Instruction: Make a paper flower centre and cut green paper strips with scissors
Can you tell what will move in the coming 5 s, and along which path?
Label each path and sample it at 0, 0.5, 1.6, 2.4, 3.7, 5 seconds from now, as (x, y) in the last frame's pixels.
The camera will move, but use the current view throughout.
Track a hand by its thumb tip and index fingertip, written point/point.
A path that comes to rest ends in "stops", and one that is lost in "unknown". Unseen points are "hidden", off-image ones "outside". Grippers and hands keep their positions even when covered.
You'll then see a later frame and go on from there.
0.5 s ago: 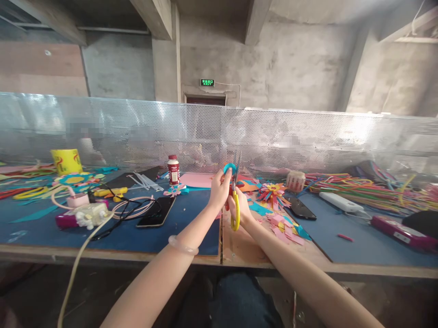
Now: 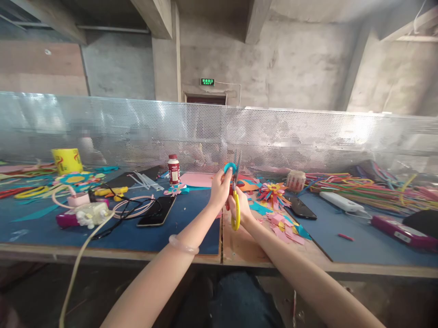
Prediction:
blue paper circle: (231, 168) (230, 168) (227, 167) (223, 167) (217, 164) (216, 164)
left hand: (232, 169)/(231, 181) (232, 169)/(231, 180) (229, 168)/(228, 178) (225, 168)/(222, 175) (222, 166)/(220, 170) (221, 165)/(218, 167)

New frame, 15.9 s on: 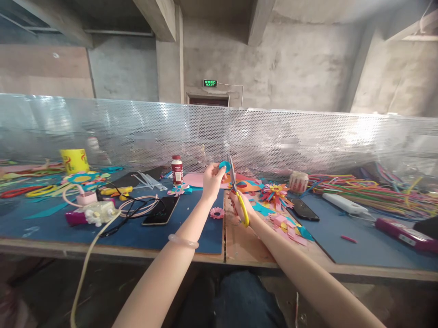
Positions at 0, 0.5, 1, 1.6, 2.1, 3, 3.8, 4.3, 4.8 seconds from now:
yellow-handled scissors: (237, 191) (238, 191) (238, 193) (239, 191) (241, 206) (244, 212) stops
blue paper circle: (224, 167) (225, 168) (225, 167) (225, 167) (220, 167) (220, 168) (218, 173) (227, 177) (236, 182)
pink paper flower ring: (217, 212) (217, 212) (217, 212) (217, 212) (217, 212) (217, 213) (231, 188) (236, 182) (236, 182)
left hand: (226, 167)/(224, 168) (227, 168)/(225, 169) (226, 168)/(225, 169) (225, 167)/(224, 169) (219, 164)/(219, 168) (218, 166)/(219, 170) (218, 172)/(219, 173) (230, 178)/(232, 179) (232, 181)/(236, 181)
right hand: (230, 192)/(230, 199) (231, 192)/(232, 199) (232, 192)/(235, 200) (234, 192)/(236, 200) (243, 202)/(245, 199) (214, 206)/(217, 206) (235, 184)/(233, 186) (242, 176)/(243, 179) (243, 178)/(242, 180)

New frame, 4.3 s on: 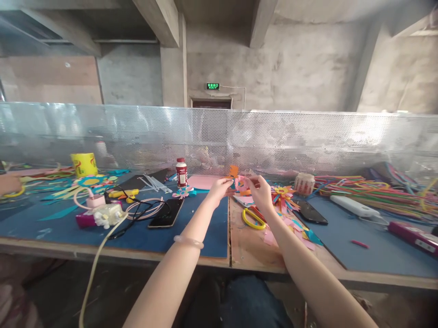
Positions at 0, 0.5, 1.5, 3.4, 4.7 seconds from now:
blue paper circle: (231, 180) (240, 184) stops

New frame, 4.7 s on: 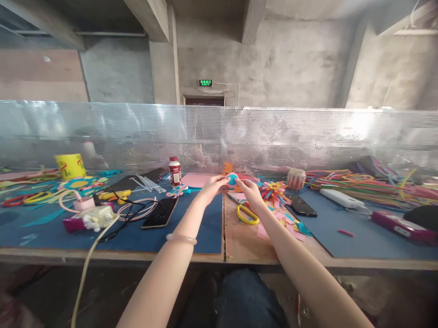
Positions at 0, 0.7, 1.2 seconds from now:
blue paper circle: (233, 179) (226, 183) (213, 207)
pink paper flower ring: (231, 180) (218, 193) (196, 210)
left hand: (231, 179)/(233, 179) (217, 189)/(217, 192) unknown
right hand: (237, 179)/(234, 183) (227, 180)/(227, 183) (212, 203)/(213, 205)

